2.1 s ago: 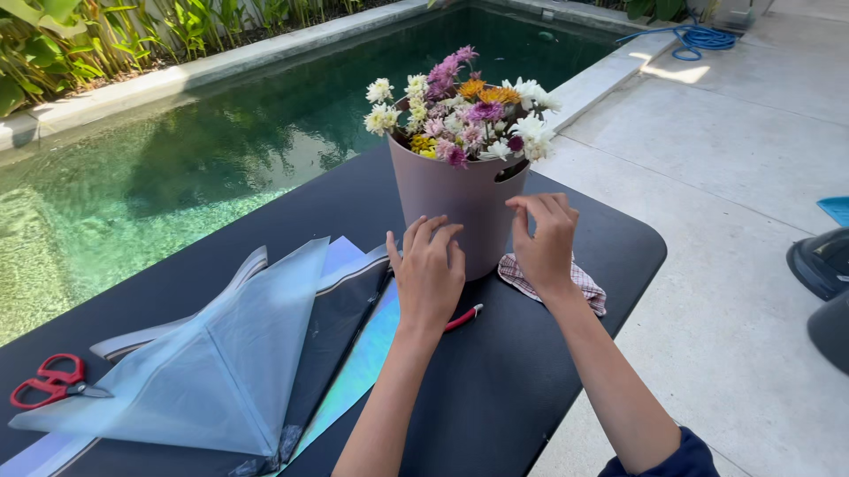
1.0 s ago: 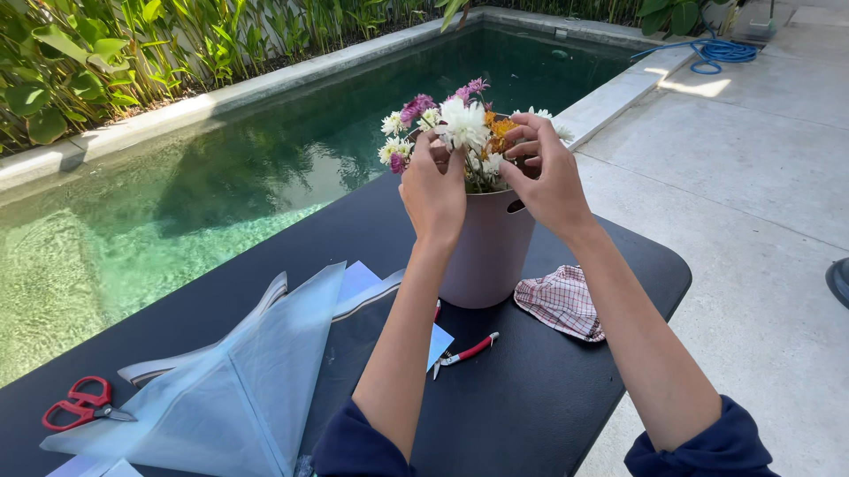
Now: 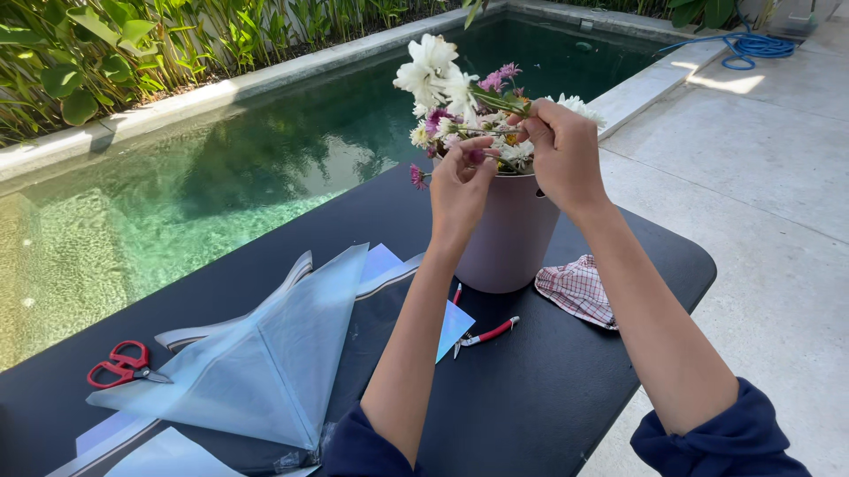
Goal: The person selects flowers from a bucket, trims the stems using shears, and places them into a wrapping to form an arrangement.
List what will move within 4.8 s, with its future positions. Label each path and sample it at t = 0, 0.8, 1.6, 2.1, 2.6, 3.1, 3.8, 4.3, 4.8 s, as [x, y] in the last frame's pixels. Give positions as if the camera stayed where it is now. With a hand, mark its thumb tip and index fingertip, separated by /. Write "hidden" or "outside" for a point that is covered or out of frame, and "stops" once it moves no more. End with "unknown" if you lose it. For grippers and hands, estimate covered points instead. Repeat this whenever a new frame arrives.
white chrysanthemum stem: [464, 90] [422, 302] [572, 399] [592, 417] [573, 415] [569, 417] [560, 401] [423, 366] [363, 372]
left hand: [488, 161]/[489, 138] [464, 292]/[463, 266] [610, 404]/[612, 393] [634, 424]/[637, 418] [614, 421]/[618, 413] [611, 423]/[615, 415] [597, 409]/[604, 396] [485, 363]/[478, 344] [405, 350]/[403, 338]
right hand: [533, 113]/[512, 125] [486, 300]/[484, 287] [711, 474]/[732, 475] outside/[740, 470] outside outside/[710, 457] [678, 456]/[681, 421] [519, 350]/[511, 345] [494, 350]/[484, 320]

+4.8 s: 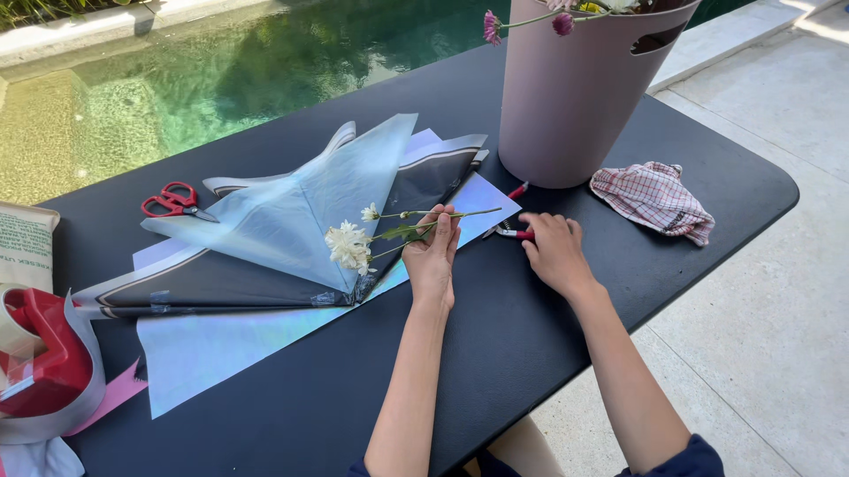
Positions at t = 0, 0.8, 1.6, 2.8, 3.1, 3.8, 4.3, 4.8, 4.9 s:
white chrysanthemum stem: [401, 232] [450, 244] [577, 269] [567, 264] [483, 230] [472, 214] [497, 188] [514, 184] [515, 183]
red-handled pruning shears: [519, 232] [562, 293] [704, 351] [693, 346] [601, 268] [551, 254] stops
red and white checkered cloth: [653, 199] [653, 199] [653, 199] [653, 199] [653, 199] [655, 213] [565, 239] [576, 268] [578, 271]
left hand: [445, 214]/[443, 208] [507, 234]/[505, 225] [641, 274]/[638, 265] [637, 270]/[630, 260] [541, 216]/[533, 209] [521, 207]/[518, 201] [554, 210]/[552, 202] [565, 223]/[562, 218] [565, 224]/[562, 218]
right hand: [530, 242]/[525, 212] [546, 325]/[576, 290] [674, 365]/[672, 360] [666, 342]/[675, 351] [573, 281]/[626, 268] [630, 206]/[672, 177] [552, 244]/[547, 229] [565, 259]/[565, 263] [568, 264]/[569, 266]

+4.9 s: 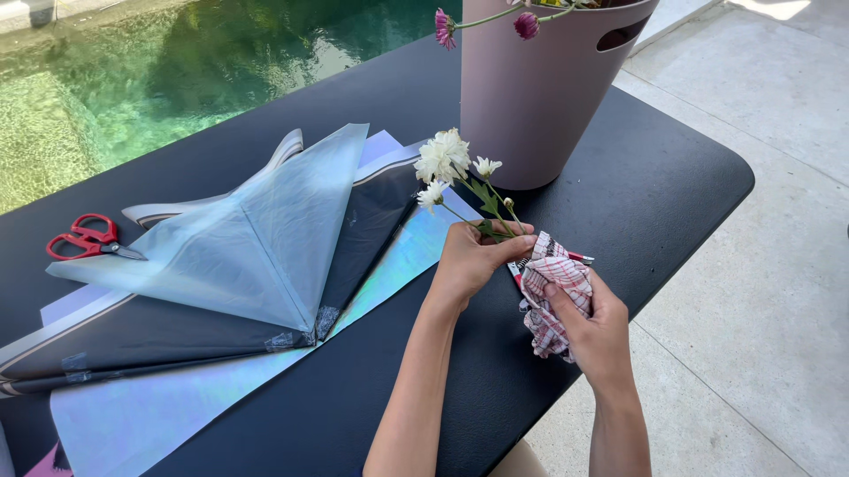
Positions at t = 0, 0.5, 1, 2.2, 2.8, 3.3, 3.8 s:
white chrysanthemum stem: [479, 195] [458, 201] [460, 205] [451, 206] [395, 203] [297, 219] [220, 173]
red and white checkered cloth: [553, 291] [594, 263] [571, 346] [524, 337] [585, 319] [571, 248] [571, 248]
left hand: [536, 237]/[532, 229] [522, 224]/[521, 222] [519, 222]/[518, 224] [516, 241]/[514, 226] [462, 229]/[467, 225] [368, 247]/[366, 235] [260, 233]/[250, 226]
right hand: [541, 282]/[542, 283] [633, 297]/[641, 286] [610, 297]/[607, 280] [552, 247]/[546, 250] [612, 247]/[593, 255] [379, 265]/[376, 258] [269, 223]/[269, 226]

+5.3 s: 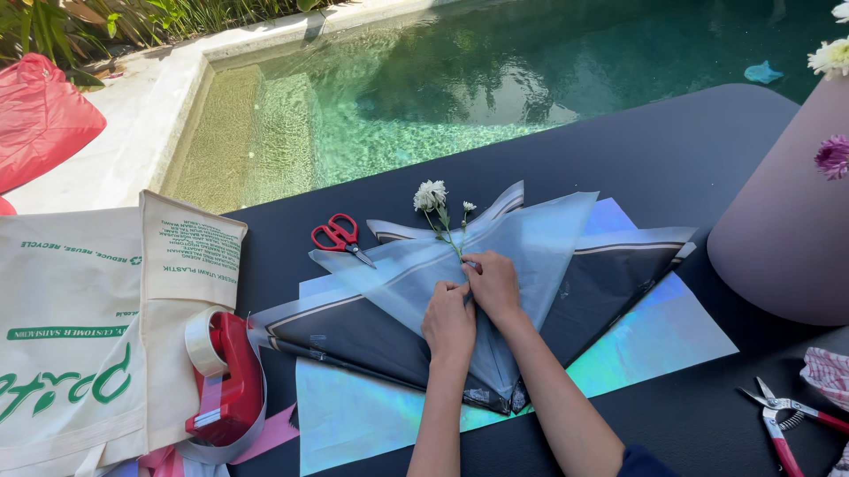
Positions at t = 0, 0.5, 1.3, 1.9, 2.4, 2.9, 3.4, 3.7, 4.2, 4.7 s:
purple chrysanthemum stem: [834, 156] [834, 156] outside outside [756, 309] outside outside outside outside outside
left hand: [470, 301]/[468, 288] [476, 292]/[480, 281] outside outside outside outside outside outside outside outside
right hand: [465, 267]/[462, 261] [499, 271]/[493, 257] outside outside outside outside outside outside outside outside

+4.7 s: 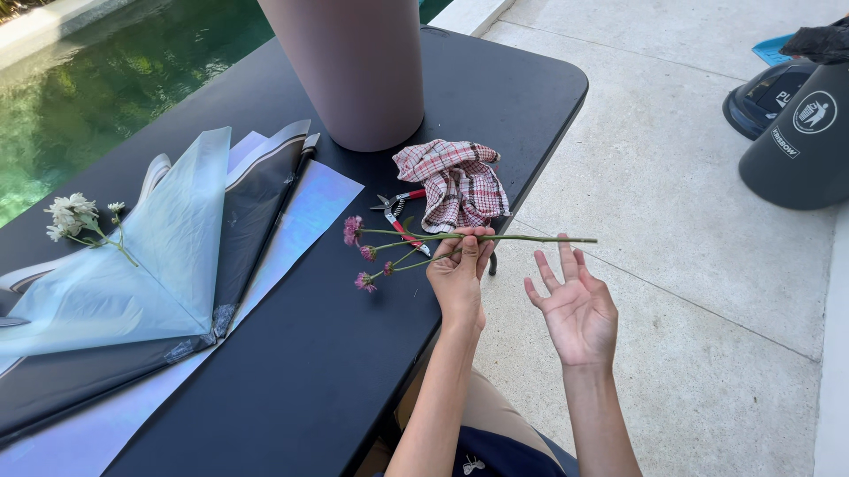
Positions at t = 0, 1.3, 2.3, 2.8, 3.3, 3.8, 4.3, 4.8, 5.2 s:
purple chrysanthemum stem: [427, 240] [203, 241] [223, 239] [347, 192] [403, 194] [409, 194] [275, 219] [212, 250] [307, 204]
red-handled pruning shears: [402, 213] [390, 212] [404, 226] [506, 255] [559, 262] [563, 269] [423, 249] [303, 274] [303, 274]
red and white checkered cloth: [454, 180] [454, 180] [454, 180] [454, 180] [454, 180] [454, 180] [454, 180] [449, 189] [497, 195]
left hand: [470, 232]/[474, 230] [244, 224]/[253, 214] [254, 224]/[263, 215] [382, 188]/[390, 182] [443, 193]/[450, 187] [454, 197]/[459, 191] [319, 207]/[325, 202] [242, 234]/[247, 226] [343, 199]/[350, 193]
right hand: [584, 267]/[579, 242] [379, 238]/[396, 175] [418, 222]/[398, 204] [508, 249]/[502, 243] [558, 256]/[550, 256] [563, 267]/[555, 275] [436, 236]/[463, 214] [357, 233]/[372, 208] [491, 189]/[493, 180]

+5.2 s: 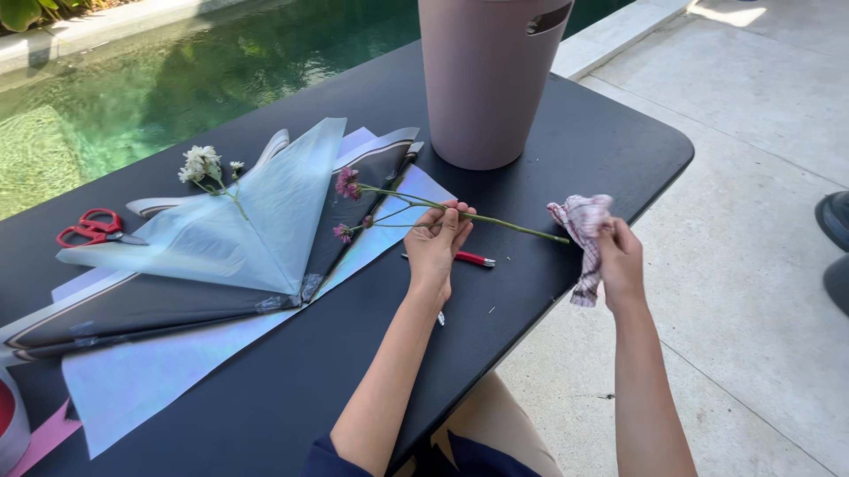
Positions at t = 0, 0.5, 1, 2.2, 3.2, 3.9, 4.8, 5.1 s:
purple chrysanthemum stem: [414, 203] [552, 200] [515, 183] [561, 202] [482, 184] [539, 204] [490, 186] [500, 195]
red and white checkered cloth: [584, 238] [574, 322] [552, 348] [566, 301] [571, 355] [548, 334] [560, 330] [558, 334]
left hand: [449, 206]/[454, 203] [582, 243]/[580, 231] [544, 224]/[547, 227] [585, 259]/[578, 257] [495, 197]/[518, 203] [552, 232]/[566, 245] [502, 211]/[519, 218] [508, 212]/[525, 216]
right hand: [583, 231]/[585, 223] [580, 284]/[562, 275] [558, 311]/[543, 311] [565, 270]/[558, 282] [573, 323]/[566, 316] [549, 289]/[544, 273] [580, 321]/[579, 302] [555, 340]/[575, 320]

